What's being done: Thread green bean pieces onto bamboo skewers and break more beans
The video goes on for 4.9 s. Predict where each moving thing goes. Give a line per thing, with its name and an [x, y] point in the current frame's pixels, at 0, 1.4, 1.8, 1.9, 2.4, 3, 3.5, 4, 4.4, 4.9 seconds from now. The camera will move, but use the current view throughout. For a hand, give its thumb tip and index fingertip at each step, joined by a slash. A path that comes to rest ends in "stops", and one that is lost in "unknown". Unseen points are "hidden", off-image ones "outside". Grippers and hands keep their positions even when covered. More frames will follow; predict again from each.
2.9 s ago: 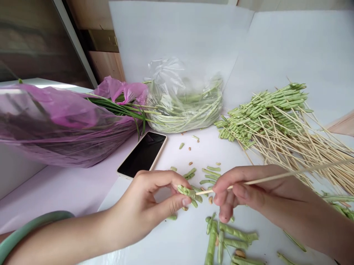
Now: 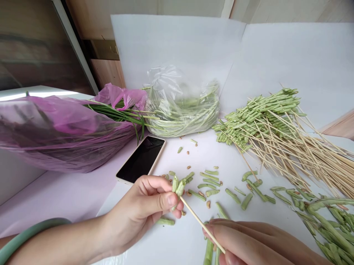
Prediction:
bamboo skewer: hidden [202, 244] [192, 254] [173, 240] [215, 225] [272, 125] [272, 122] [271, 124] [271, 126] [269, 128]
bunch of short green bean pieces: [179, 185] [181, 209] [185, 237] [190, 255] [202, 219] [226, 164] [220, 164] stops
left hand: [184, 197]/[180, 203] [181, 219]/[178, 204] [184, 255]/[181, 227] outside/[181, 236] [187, 248]/[195, 207] [183, 203]/[187, 200] [183, 204]/[185, 202] [184, 202]/[184, 205] stops

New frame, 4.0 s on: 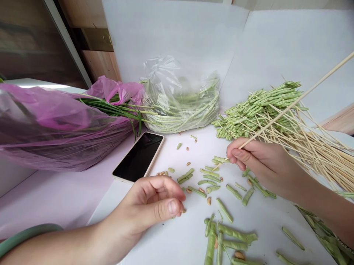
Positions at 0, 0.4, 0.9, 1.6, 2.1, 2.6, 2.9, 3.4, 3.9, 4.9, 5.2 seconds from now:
bamboo skewer: [278, 116] [278, 119] [276, 121] [277, 118] [278, 118] [277, 122] [278, 125] stops
right hand: [233, 147]/[233, 163] [234, 148]/[234, 164] [232, 150]/[233, 165] [228, 153]/[228, 167] [236, 150]/[237, 166] [231, 153]/[233, 170] [233, 154]/[234, 170] [235, 152]/[238, 168] [235, 152]/[242, 171] [238, 151]/[241, 169] [235, 154]/[238, 171]

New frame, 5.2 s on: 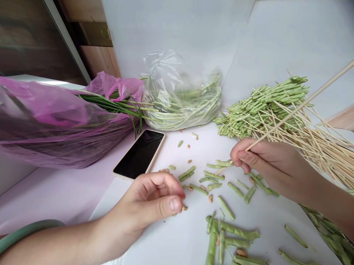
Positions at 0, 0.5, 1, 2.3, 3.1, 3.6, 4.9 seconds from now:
bamboo skewer: [282, 122] [282, 129] [286, 125] [287, 110] [305, 102] [298, 108] [294, 119]
bunch of short green bean pieces: [224, 163] [225, 164] [225, 165] [223, 170] [236, 161] [236, 172] [233, 184]
pair of green bean pieces: hidden hidden hidden hidden [218, 172] [217, 181] [215, 186]
left hand: [188, 199]/[185, 202] [188, 199]/[185, 204] [193, 203]/[185, 202] [212, 179]/[219, 176] [203, 175]/[207, 162] [204, 188]/[211, 173] [210, 196]/[220, 183]
right hand: [238, 151]/[241, 169] [239, 154]/[247, 173] [239, 153]/[249, 172] [241, 158]/[243, 176] [249, 145]/[246, 158] [249, 155]/[249, 171] [242, 172]/[250, 190]

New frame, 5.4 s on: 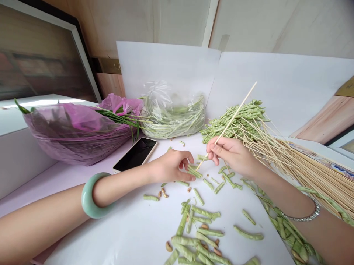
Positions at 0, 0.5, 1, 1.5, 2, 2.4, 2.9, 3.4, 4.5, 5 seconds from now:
bamboo skewer: [227, 127] [235, 131] [233, 141] [233, 143] [228, 146] [225, 147] [224, 147] [224, 148] [232, 141] [264, 117]
bunch of short green bean pieces: [203, 158] [202, 140] [192, 140] [194, 143] [190, 145] [188, 144] [187, 143] [186, 143] [191, 145] [226, 144]
pair of green bean pieces: [194, 172] [184, 147] [174, 139] [177, 142] [179, 145] [181, 142] [181, 142] [181, 143] [187, 144] [222, 147]
left hand: [195, 180]/[193, 167] [193, 149]/[185, 151] [183, 142]/[177, 146] [186, 146]/[179, 149] [188, 150]/[181, 151] [189, 148]/[182, 148] [190, 148]/[185, 146] [190, 149]/[185, 146] [186, 146]/[185, 146] [184, 144]/[182, 144]
right hand: [207, 146]/[209, 154] [217, 134]/[214, 135] [219, 140]/[224, 145] [220, 142]/[225, 147] [217, 144]/[223, 150] [213, 143]/[218, 149] [212, 142]/[215, 146] [211, 143]/[214, 146] [218, 137]/[221, 142] [250, 118]/[254, 123]

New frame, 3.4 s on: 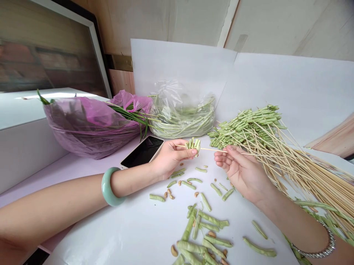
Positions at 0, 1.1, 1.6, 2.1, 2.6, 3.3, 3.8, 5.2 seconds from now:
bamboo skewer: [238, 153] [248, 147] [288, 124] [263, 127] [264, 127] [274, 125] [266, 127] [286, 124]
bunch of short green bean pieces: [197, 145] [202, 147] [240, 150] [240, 164] [239, 163] [237, 158] [237, 157] [241, 153]
pair of green bean pieces: [191, 144] [197, 146] [235, 152] [237, 167] [237, 167] [234, 161] [234, 160] [238, 156]
short curved green bean piece: hidden [233, 175] [233, 175] [233, 175] [233, 174] [229, 170] [231, 170] [236, 162]
left hand: [201, 152]/[196, 148] [197, 148]/[195, 147] [194, 145]/[191, 146] [196, 150]/[193, 151] [197, 150]/[194, 152] [201, 157]/[199, 157] [224, 195]/[232, 182] [226, 176]/[225, 165]
right hand: [225, 147]/[226, 151] [233, 142]/[234, 147] [273, 124]/[274, 129] [249, 139]/[253, 150] [249, 140]/[251, 150] [252, 134]/[255, 145] [250, 136]/[251, 145] [268, 125]/[269, 136]

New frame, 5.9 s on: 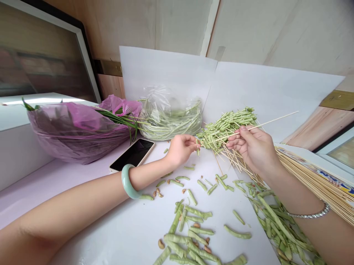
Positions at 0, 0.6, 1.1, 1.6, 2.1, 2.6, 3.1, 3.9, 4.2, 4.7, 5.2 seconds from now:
bamboo skewer: [248, 130] [237, 134] [231, 129] [256, 123] [260, 122] stops
bamboo skewer: hidden hidden hidden hidden hidden hidden [300, 156] [275, 164] [261, 172] [254, 160] [255, 183]
bunch of short green bean pieces: [209, 142] [204, 139] [199, 132] hidden hidden hidden hidden hidden hidden hidden hidden
pair of green bean pieces: [205, 143] [200, 139] [195, 132] hidden hidden hidden hidden hidden hidden hidden hidden
short curved green bean piece: [198, 149] [194, 143] [190, 135] hidden hidden hidden hidden hidden hidden hidden hidden
left hand: [202, 147]/[200, 148] [201, 136]/[196, 138] [192, 126]/[188, 123] [187, 130]/[180, 121] [189, 131]/[181, 123] [190, 132]/[183, 124] [203, 191]/[210, 189] [188, 209]/[191, 213] [187, 209]/[193, 209] [189, 216]/[193, 216] [187, 215]/[194, 218]
right hand: [237, 125]/[238, 134] [231, 129]/[229, 133] [266, 120]/[265, 124] [276, 135]/[277, 139] [302, 146]/[301, 147] [299, 155]/[295, 155] [317, 137]/[315, 138] [314, 131]/[249, 153] [226, 182]/[224, 185] [209, 187]/[213, 209] [208, 198]/[221, 220]

